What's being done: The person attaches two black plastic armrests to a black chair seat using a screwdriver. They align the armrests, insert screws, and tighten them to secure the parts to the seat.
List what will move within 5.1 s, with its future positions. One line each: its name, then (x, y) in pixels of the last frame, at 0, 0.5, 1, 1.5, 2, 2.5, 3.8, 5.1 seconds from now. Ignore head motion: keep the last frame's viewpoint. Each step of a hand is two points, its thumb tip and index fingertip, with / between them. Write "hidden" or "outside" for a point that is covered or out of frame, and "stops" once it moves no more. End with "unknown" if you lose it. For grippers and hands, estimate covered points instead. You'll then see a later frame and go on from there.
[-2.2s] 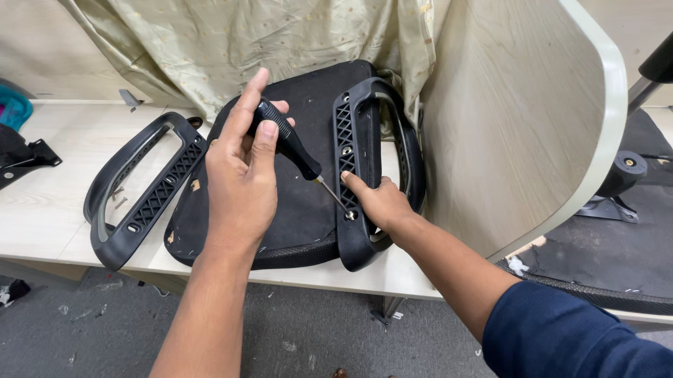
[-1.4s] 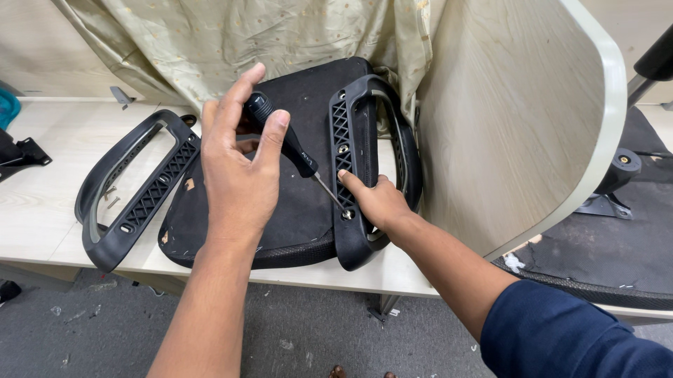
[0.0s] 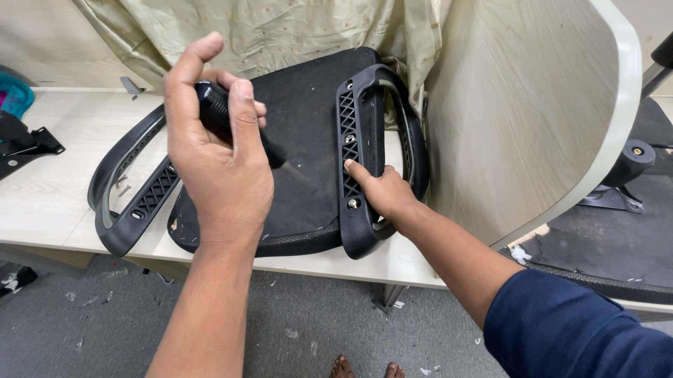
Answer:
black-handled screwdriver: (263, 149) (324, 193) (333, 204) (334, 206) (330, 211) (331, 215) (323, 215) (325, 221)
left hand: (257, 88)/(226, 43) (354, 198)/(353, 179) (358, 206)/(357, 194) (358, 207)/(348, 210) (357, 204)/(353, 204) (356, 206)/(351, 196) (356, 210)/(352, 203) (355, 214)/(354, 200)

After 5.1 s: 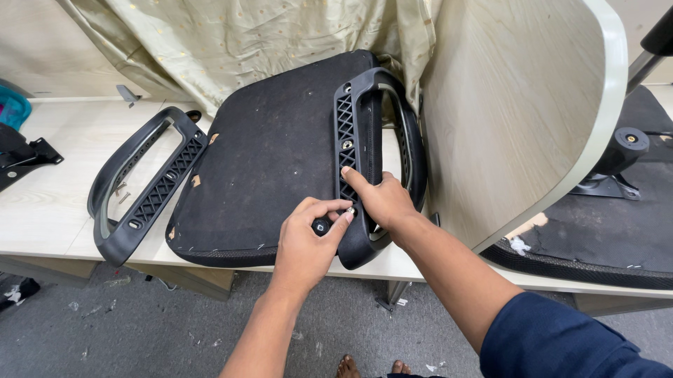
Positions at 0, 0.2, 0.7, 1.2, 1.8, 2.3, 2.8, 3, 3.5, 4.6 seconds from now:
black-handled screwdriver: (321, 226) (322, 222) (323, 219) (335, 218) (328, 221) stops
left hand: (350, 217)/(350, 204) (352, 214)/(346, 211) (358, 207)/(347, 211) (358, 203)/(342, 216) (359, 208)/(336, 218) (354, 208)/(343, 216) (353, 199)/(341, 227) (357, 201)/(338, 222) (354, 212)/(344, 219) (346, 204)/(330, 225)

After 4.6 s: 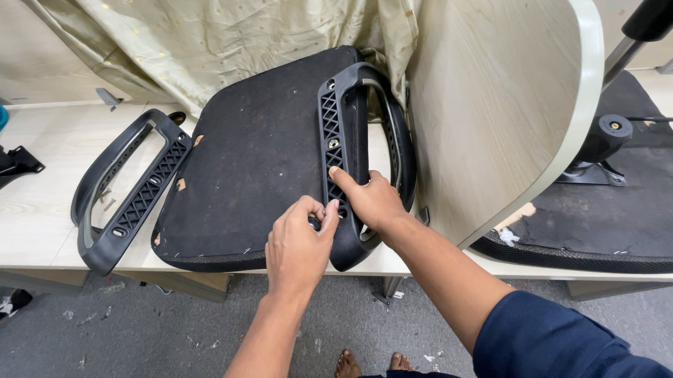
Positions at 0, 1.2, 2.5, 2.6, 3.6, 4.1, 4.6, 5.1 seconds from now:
black-handled screwdriver: (313, 223) (326, 307) (335, 291) (338, 288) (338, 289) (340, 294) stops
black plastic armrest: (361, 156) (363, 155) (357, 156) (359, 152) (379, 145) (398, 145) (393, 145) (349, 165)
left hand: (334, 203)/(319, 224) (281, 265)/(279, 271) (296, 262)/(298, 265) (299, 263)/(300, 265) (294, 264)/(297, 264) (297, 261)/(315, 253) (299, 260)/(314, 251) (306, 235)/(317, 233)
right hand: (334, 172)/(358, 185) (335, 172)/(358, 188) (338, 163)/(336, 179) (347, 158)/(337, 177) (376, 146)/(378, 114) (406, 142)/(405, 119) (398, 134)/(399, 113) (383, 182)/(380, 162)

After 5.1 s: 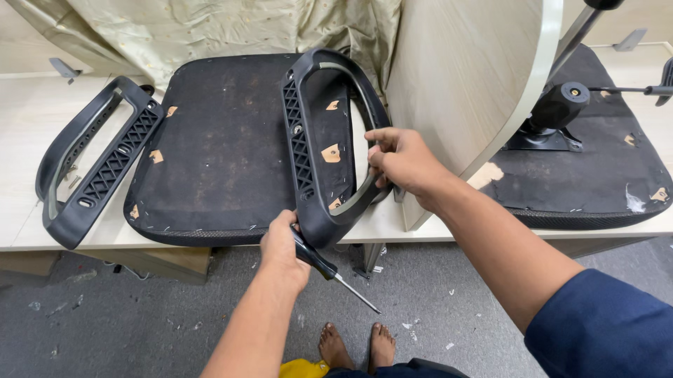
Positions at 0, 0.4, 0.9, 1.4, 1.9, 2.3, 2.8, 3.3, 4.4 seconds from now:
black-handled screwdriver: (328, 271) (305, 264) (307, 268) (267, 272) (188, 239) (183, 211) (194, 165) (182, 147) (222, 129)
left hand: (295, 212)/(305, 210) (258, 216)/(269, 207) (246, 220)/(259, 211) (219, 212)/(228, 215) (183, 206)/(186, 215) (161, 186)/(186, 188) (161, 170)/(182, 169) (170, 146)/(196, 155) (144, 146)/(146, 153)
right hand: (372, 156)/(367, 138) (368, 190)/(358, 186) (337, 202)/(323, 205) (254, 223)/(253, 218) (185, 248)/(202, 234) (174, 228)/(197, 233) (184, 177)/(196, 179) (170, 155)/(181, 168) (219, 139)/(232, 117)

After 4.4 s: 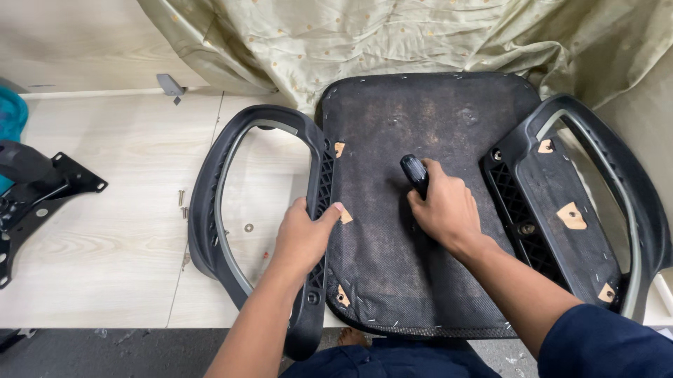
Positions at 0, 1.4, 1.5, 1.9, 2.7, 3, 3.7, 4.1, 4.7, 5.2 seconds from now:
black-handled screwdriver: (421, 181) (436, 171) (441, 171) (443, 183) stops
black plastic armrest: (263, 218) (263, 219) (263, 221) (264, 221) (269, 221) (271, 219) (274, 217) (277, 216) (293, 217) (300, 222)
left hand: (337, 206)/(319, 205) (328, 205)/(325, 211) (329, 204)/(324, 211) (294, 197)/(320, 221) (317, 199)/(342, 221) (313, 187)/(341, 214) (345, 209)/(324, 174) (350, 210)/(329, 166) (364, 220)/(345, 179) (365, 209)/(346, 182)
right hand: (416, 194)/(425, 163) (426, 176)/(458, 165) (428, 177)/(463, 166) (408, 196)/(419, 175) (404, 200)/(408, 184) (404, 200)/(408, 185) (404, 200)/(408, 186) stops

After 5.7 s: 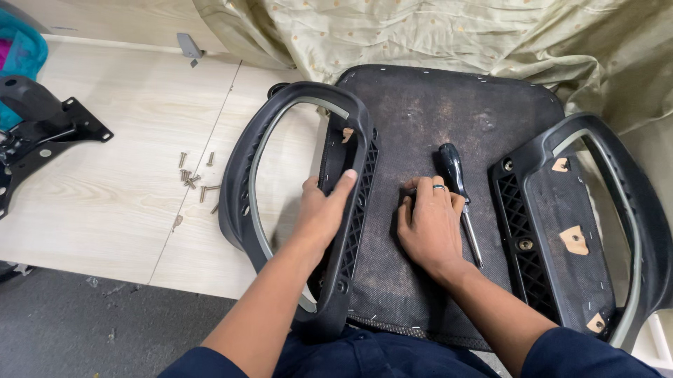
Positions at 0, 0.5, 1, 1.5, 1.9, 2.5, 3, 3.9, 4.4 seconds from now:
black plastic armrest: (300, 206) (288, 197) (286, 196) (302, 194) (320, 194) (328, 199) stops
black chair seat: (454, 203) (454, 203) (454, 203) (428, 186) (439, 188) (445, 198) stops
small metal screw: hidden hidden (408, 192) (421, 180) (430, 176) (431, 180) (433, 181) (409, 178) (395, 100)
left hand: (350, 176)/(317, 182) (333, 176)/(336, 201) (327, 168)/(340, 193) (310, 113)/(344, 151) (338, 117)/(351, 154) (366, 153)/(350, 177) (361, 160)/(355, 178) (365, 159)/(347, 179) (367, 161)/(355, 179)
right hand: (405, 200)/(411, 188) (396, 198)/(401, 187) (402, 208)/(399, 189) (416, 187)/(412, 177) (422, 183)/(420, 174) (426, 188)/(421, 176) (427, 190)/(423, 178) (410, 167)/(404, 153) (405, 93)/(400, 93)

